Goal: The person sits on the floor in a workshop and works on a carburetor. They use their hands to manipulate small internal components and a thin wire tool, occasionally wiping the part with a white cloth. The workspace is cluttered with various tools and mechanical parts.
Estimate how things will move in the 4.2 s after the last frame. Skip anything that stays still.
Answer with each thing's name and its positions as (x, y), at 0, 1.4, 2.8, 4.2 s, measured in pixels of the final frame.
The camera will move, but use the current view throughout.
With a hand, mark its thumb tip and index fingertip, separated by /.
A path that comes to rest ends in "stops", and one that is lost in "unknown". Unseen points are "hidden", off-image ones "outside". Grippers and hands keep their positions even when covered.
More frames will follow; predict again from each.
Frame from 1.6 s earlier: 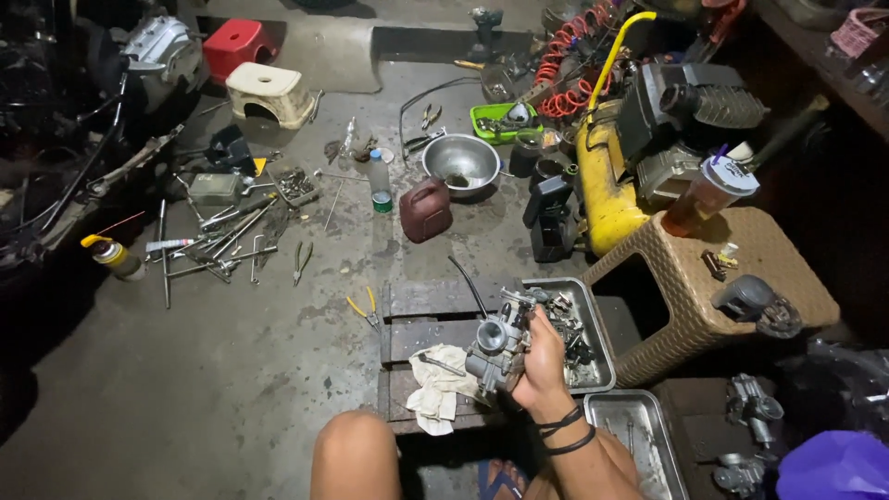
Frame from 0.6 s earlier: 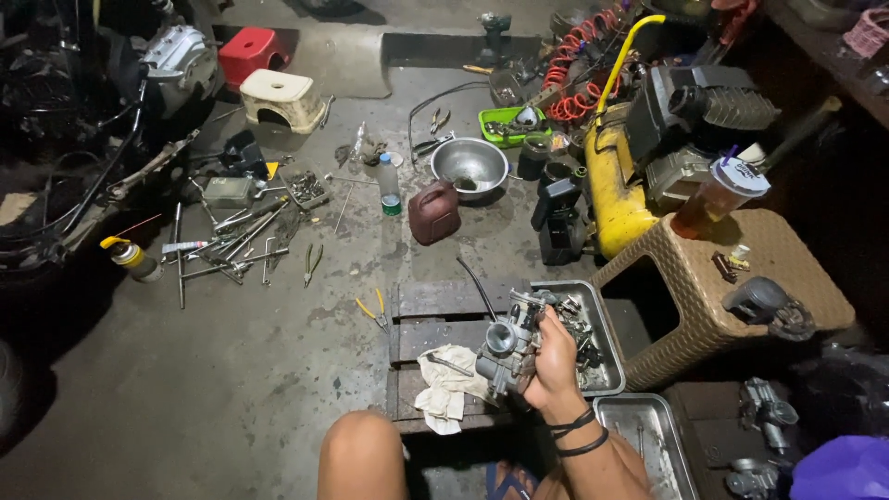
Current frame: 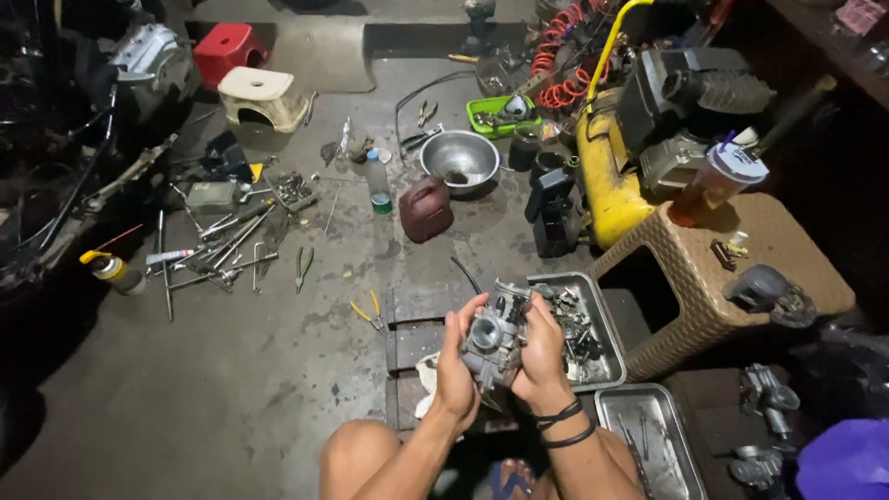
silver metal carburetor: (495, 342) (465, 333) (463, 336) (465, 343)
left hand: (453, 315)/(488, 299) (449, 329)/(466, 303) (448, 336)/(459, 305) (453, 339)/(457, 309)
right hand: (518, 305)/(512, 300) (484, 330)/(489, 335) (491, 338)/(492, 342) (490, 356)/(481, 348)

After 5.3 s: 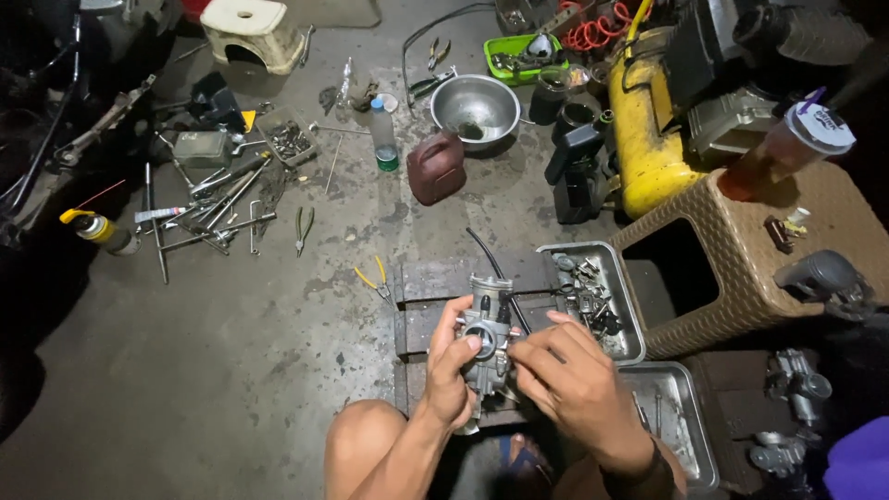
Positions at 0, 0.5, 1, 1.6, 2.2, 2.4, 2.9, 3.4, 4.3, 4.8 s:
silver metal carburetor: (488, 343) (488, 343) (490, 342) (491, 336) (467, 323) (459, 321) (457, 322) (457, 324) (460, 326) (476, 341)
left hand: (479, 341)/(478, 302) (478, 339)/(482, 302) (480, 341)/(478, 303) (485, 335)/(480, 303) (446, 307)/(436, 295) (438, 307)/(447, 298) (447, 308)/(442, 300) (450, 310)/(442, 300) (439, 317)/(437, 304) (447, 326)/(461, 296)
right hand: (517, 359)/(513, 354) (519, 362)/(514, 354) (519, 362)/(513, 356) (520, 355)/(516, 349) (502, 336)/(496, 334) (494, 341)/(493, 337) (490, 351)/(484, 341) (488, 352)/(485, 346) (489, 350)/(486, 353) (555, 325)/(544, 318)

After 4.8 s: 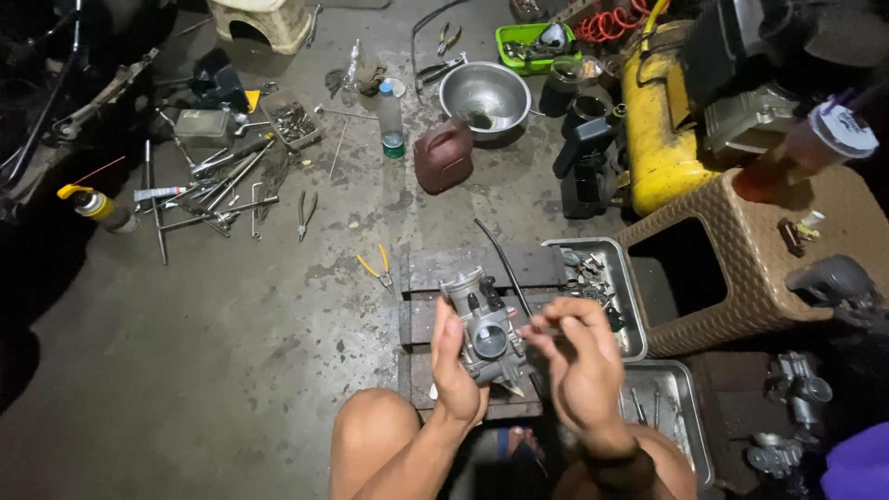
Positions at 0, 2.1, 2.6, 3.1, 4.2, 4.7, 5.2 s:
silver metal carburetor: (485, 333) (483, 317) (478, 315) (477, 316) (466, 319) (467, 321) (474, 327)
right hand: (565, 321)/(554, 313) (514, 303)/(511, 299) (511, 304)/(506, 297) (510, 301)/(506, 294) (528, 295)/(522, 289) (499, 317)/(490, 313) (512, 318)/(505, 320)

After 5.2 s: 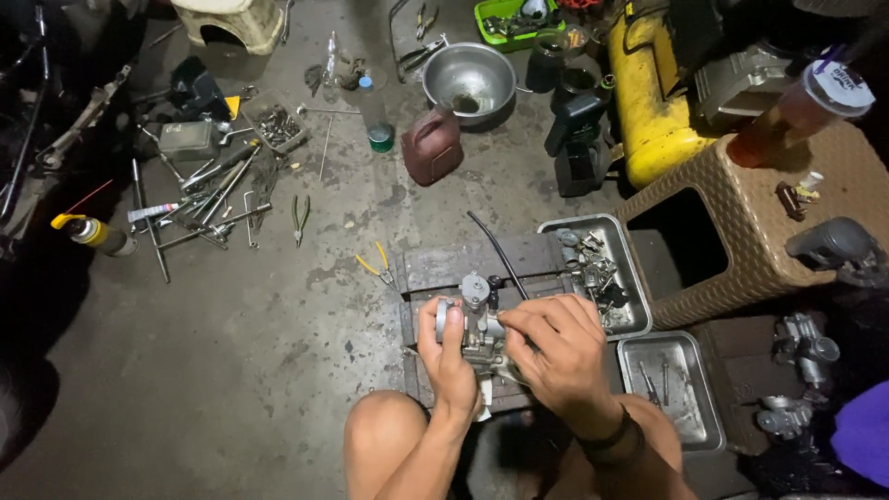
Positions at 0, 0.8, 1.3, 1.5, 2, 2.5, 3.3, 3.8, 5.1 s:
left hand: (453, 313)/(455, 305) (431, 319)/(452, 302) (457, 312)/(461, 306) (459, 315)/(459, 308) (462, 315)/(462, 308) (462, 312)/(460, 307) (433, 304)/(450, 317) stops
right hand: (510, 319)/(504, 322) (495, 327)/(495, 325) (507, 316)/(508, 311) (504, 319)/(506, 314) (504, 319)/(509, 320) (503, 327)/(508, 328) (506, 346)/(498, 342) (498, 352)/(506, 356) (510, 348)/(503, 346)

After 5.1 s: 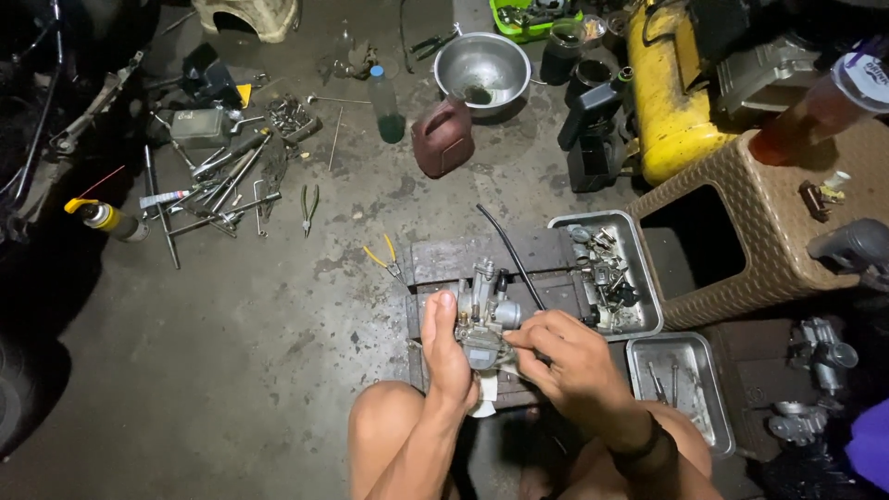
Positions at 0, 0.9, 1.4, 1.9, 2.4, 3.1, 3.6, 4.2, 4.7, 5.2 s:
silver metal carburetor: (481, 318) (478, 317) (479, 320) (486, 322) (460, 319) (461, 317) (465, 317) (463, 317) (472, 319) (476, 325)
left hand: (445, 296)/(459, 311) (443, 312)/(448, 304) (457, 319)/(452, 301) (470, 324)/(462, 303) (431, 316)/(433, 310) (429, 315)/(435, 311) (431, 312)/(440, 313) (423, 308)/(438, 317) (437, 311)/(447, 312) (451, 325)/(449, 313)
right hand: (516, 344)/(508, 342) (503, 338)/(512, 334) (503, 337)/(512, 335) (513, 336)/(518, 334) (490, 335)/(488, 333) (491, 335)/(487, 333) (496, 338)/(491, 338) (508, 328)/(502, 324) (502, 339)/(498, 336) (501, 340)/(512, 326)

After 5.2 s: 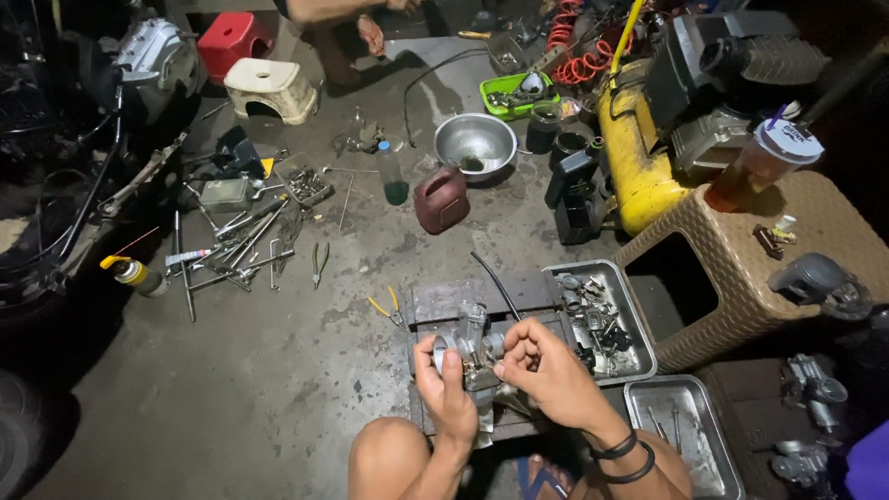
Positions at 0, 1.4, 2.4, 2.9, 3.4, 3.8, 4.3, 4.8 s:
left hand: (449, 354)/(448, 345) (450, 352)/(445, 342) (444, 342)/(454, 349) (429, 340)/(441, 349) (434, 340)/(445, 352) (437, 339)/(447, 350) stops
right hand: (495, 366)/(505, 353) (496, 366)/(498, 364) (502, 359)/(507, 365) (485, 369)/(480, 365) (492, 376)/(482, 369) (495, 373)/(489, 367) stops

